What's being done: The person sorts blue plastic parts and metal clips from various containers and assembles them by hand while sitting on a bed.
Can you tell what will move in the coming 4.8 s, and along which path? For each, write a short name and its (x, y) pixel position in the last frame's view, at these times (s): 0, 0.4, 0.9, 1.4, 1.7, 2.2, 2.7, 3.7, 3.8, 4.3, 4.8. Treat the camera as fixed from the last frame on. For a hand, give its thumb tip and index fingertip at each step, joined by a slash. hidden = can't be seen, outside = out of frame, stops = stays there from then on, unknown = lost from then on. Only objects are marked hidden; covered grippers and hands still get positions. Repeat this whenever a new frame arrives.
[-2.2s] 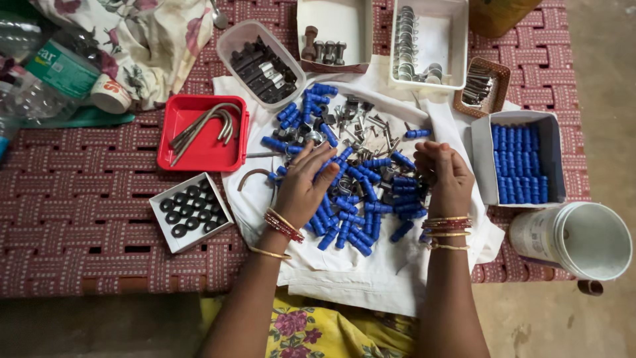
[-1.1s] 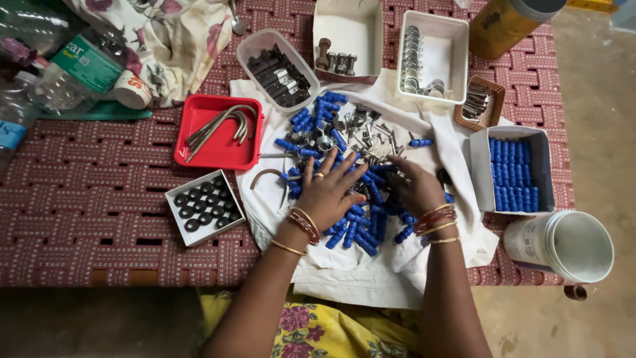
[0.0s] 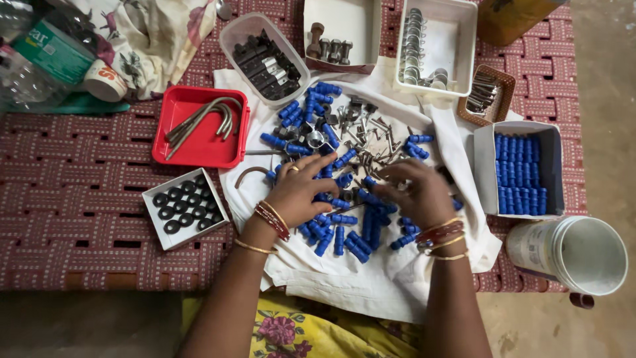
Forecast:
small rusty nail: hidden hidden hidden hidden hidden (363, 182) (360, 175) (449, 149) (466, 143) (487, 109) (490, 96)
left hand: (330, 212)/(332, 198) (334, 208)/(336, 167) (337, 195)/(337, 169) (335, 194)/(337, 184) (342, 204)/(346, 179) (348, 205)/(354, 165) (349, 205)/(354, 168) (446, 154)/(446, 145) (459, 148)/(459, 139) (483, 112)/(485, 107) (482, 96)/(490, 97)
right hand: (378, 190)/(381, 174) (396, 179)/(407, 163) (385, 178)/(387, 171) (381, 206)/(386, 194) (385, 189)/(388, 183) (370, 177)/(376, 173) (361, 175)/(369, 173) (455, 151)/(456, 145) (475, 147)/(477, 139) (570, 129)/(565, 125) (596, 127)/(585, 124)

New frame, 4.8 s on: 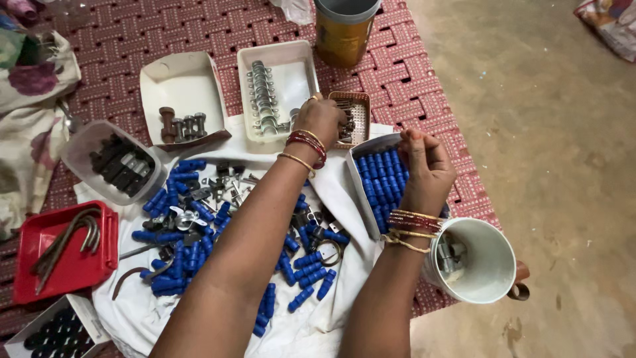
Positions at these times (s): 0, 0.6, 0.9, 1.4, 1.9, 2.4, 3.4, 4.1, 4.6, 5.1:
thin silver nail: hidden hidden hidden hidden hidden hidden (275, 210) (295, 188) (317, 181) (331, 174)
left hand: (337, 124)/(345, 122) (337, 132)/(341, 125) (315, 154)/(313, 140) (220, 233)/(212, 215) (219, 246)/(213, 228) (221, 250)/(216, 230) (224, 250)/(220, 232) (230, 260)/(226, 239) (241, 231)/(238, 214) (312, 177)/(310, 160)
right hand: (418, 136)/(412, 133) (422, 139)/(417, 135) (385, 144)/(382, 141) (302, 178)/(304, 173) (247, 221)/(249, 211) (252, 235)/(253, 213) (268, 221)/(272, 199) (285, 204)/(287, 186) (307, 193)/(311, 175) (320, 185)/(331, 170)

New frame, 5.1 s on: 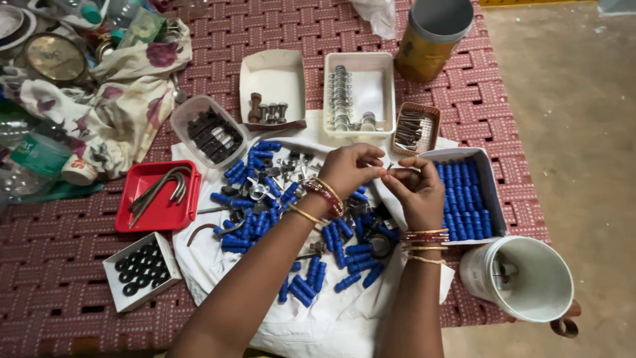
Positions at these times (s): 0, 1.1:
thin silver nail: (400, 168) (417, 116)
left hand: (382, 169)/(381, 153) (404, 119)/(414, 116)
right hand: (388, 177)/(401, 165) (461, 166)/(465, 160)

